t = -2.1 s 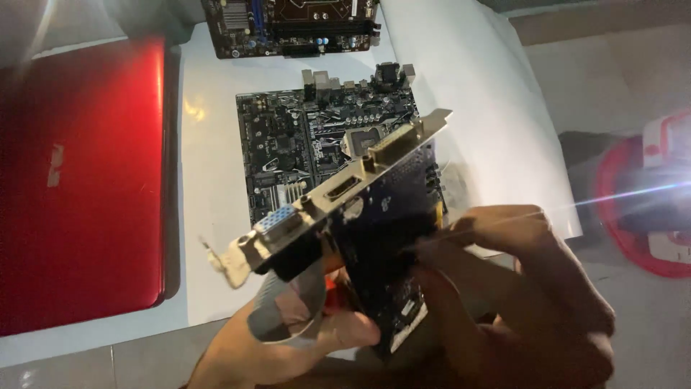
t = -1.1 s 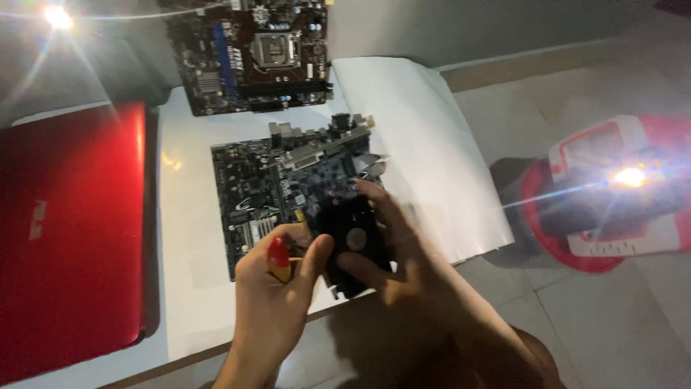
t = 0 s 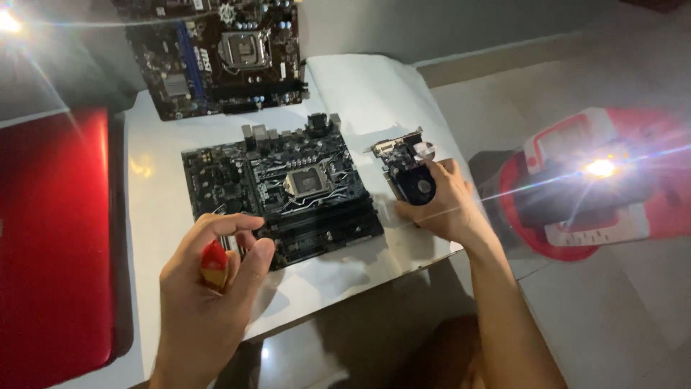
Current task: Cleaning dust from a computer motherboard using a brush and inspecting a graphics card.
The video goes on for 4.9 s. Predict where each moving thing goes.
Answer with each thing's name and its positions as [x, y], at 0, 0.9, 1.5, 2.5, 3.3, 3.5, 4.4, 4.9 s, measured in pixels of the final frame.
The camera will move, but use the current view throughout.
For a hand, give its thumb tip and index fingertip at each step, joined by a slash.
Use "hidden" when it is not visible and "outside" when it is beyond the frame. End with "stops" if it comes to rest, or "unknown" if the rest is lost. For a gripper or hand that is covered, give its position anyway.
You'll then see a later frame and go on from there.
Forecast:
wooden paintbrush with red tip: [215, 268] [221, 266] [233, 262] [338, 190] [274, 163] [256, 165] [150, 218] [162, 223]
left hand: [268, 252]/[261, 229] [267, 254]/[263, 225] [273, 257]/[268, 219] [277, 281]/[246, 219] [266, 284]/[242, 227] [267, 283]/[242, 230] [128, 204]/[181, 209] [145, 215]/[187, 216]
right hand: [400, 206]/[420, 162] [394, 200]/[419, 171] [392, 195]/[414, 168] [353, 193]/[352, 183] [273, 134]/[271, 146] [260, 140]/[252, 156] [198, 231]/[191, 206] [202, 1]/outside

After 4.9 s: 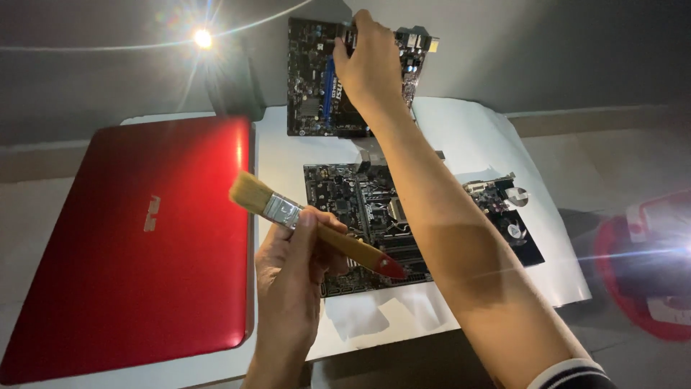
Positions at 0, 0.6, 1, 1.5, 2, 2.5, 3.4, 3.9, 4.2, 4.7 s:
wooden paintbrush with red tip: [313, 226] [319, 238] stops
brown MSI motherboard with blue slot: [354, 80] [354, 84] [355, 83] [355, 85] [353, 83] [359, 82] [365, 81] [359, 98] stops
right hand: [342, 41]/[353, 29] [337, 46]/[346, 35] [339, 46]/[347, 32] [339, 49]/[346, 36] [333, 49]/[346, 29] [441, 66]/[460, 51] [414, 85]/[408, 79] [407, 99]/[399, 103] stops

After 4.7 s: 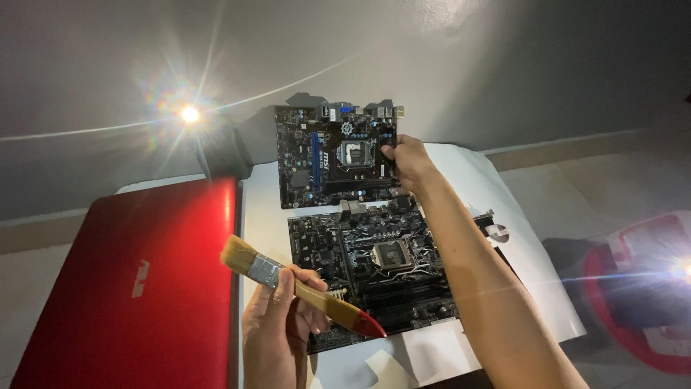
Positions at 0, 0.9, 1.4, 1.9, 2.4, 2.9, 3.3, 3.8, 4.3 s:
wooden paintbrush with red tip: [301, 290] [306, 286] [371, 284] [412, 270] [395, 286] [419, 277] [416, 288] [415, 274] [421, 281]
left hand: [280, 275]/[309, 280] [288, 274]/[314, 278] [372, 311]/[387, 295] [339, 359]/[319, 296] [341, 349]/[317, 291] [334, 352]/[309, 294] [330, 351]/[299, 286] stops
right hand: [387, 148]/[382, 146] [407, 137]/[409, 127] [403, 319]/[401, 296] [423, 289]/[419, 275] [404, 295]/[394, 286] [423, 281]/[418, 283] [417, 290]/[411, 292] [420, 284]/[415, 277] [426, 280]/[418, 283]

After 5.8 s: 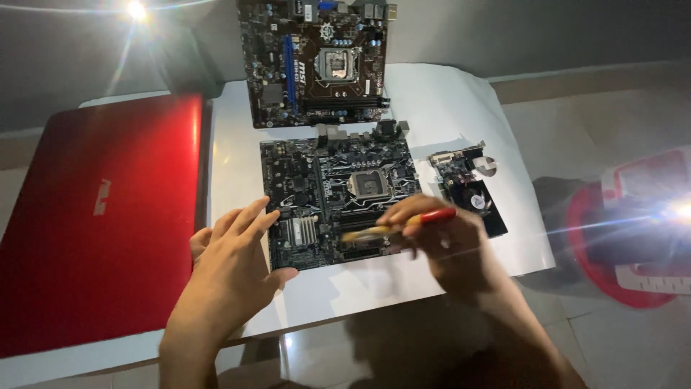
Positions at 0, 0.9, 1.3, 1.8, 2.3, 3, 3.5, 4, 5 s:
wooden paintbrush with red tip: [397, 226] [409, 224] [427, 217] [418, 228] [434, 225] [294, 233] [276, 152] [269, 145] [279, 117]
left hand: [293, 280]/[273, 220] [296, 282]/[274, 227] [298, 281]/[276, 227] [297, 280]/[274, 227] [297, 279]/[278, 227] [298, 277]/[279, 225] [290, 286]/[273, 223] [306, 280]/[273, 217] [300, 286]/[282, 232]
right hand: [403, 229]/[398, 224] [408, 225]/[407, 229] [434, 229]/[420, 215] [422, 223]/[416, 225] [451, 246]/[433, 227] [284, 237]/[293, 226] [260, 139]/[275, 135] [247, 113]/[266, 120] [264, 107]/[272, 100]

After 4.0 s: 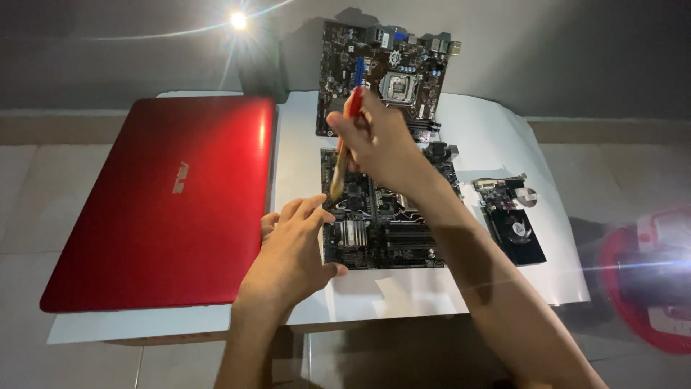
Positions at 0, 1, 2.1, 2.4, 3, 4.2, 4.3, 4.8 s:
wooden paintbrush with red tip: [344, 146] [354, 123] [361, 158] [364, 160] [349, 145] [354, 162] [364, 172] [377, 145]
left hand: [346, 277]/[322, 215] [343, 281]/[331, 229] stops
right hand: [333, 116]/[344, 125] [343, 113]/[351, 108] [354, 133]/[354, 137] [361, 141]/[356, 142] [344, 130]/[347, 132] [357, 140]/[351, 143] [356, 143]/[355, 154] [369, 124]/[372, 123]

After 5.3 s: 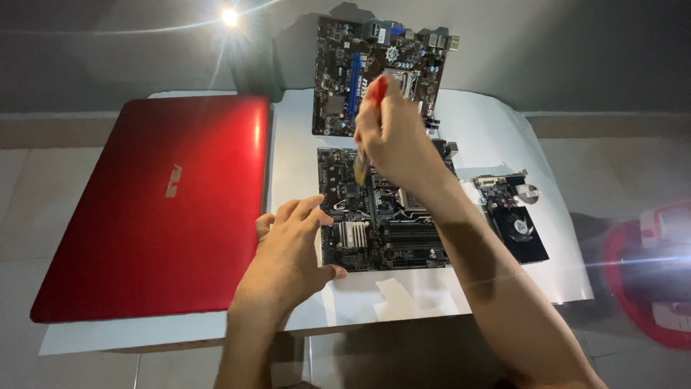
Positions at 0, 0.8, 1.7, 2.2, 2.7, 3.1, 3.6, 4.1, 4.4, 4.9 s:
wooden paintbrush with red tip: [368, 134] [363, 135] [351, 157] [351, 170] [348, 181] [359, 178] [351, 181] [335, 208] [356, 217] [385, 165]
left hand: [341, 286]/[329, 224] [345, 281]/[327, 209] [343, 285]/[330, 226] [340, 284]/[329, 219] [335, 283]/[317, 201] [339, 280]/[318, 197] [342, 286]/[319, 206] stops
right hand: [363, 104]/[357, 107] [357, 100]/[357, 102] [347, 115]/[341, 121] [346, 127]/[334, 136] [340, 160]/[337, 173] [343, 161]/[341, 165] [351, 151]/[343, 162] [336, 186]/[331, 180] [356, 222]/[348, 208] [384, 131]/[384, 137]

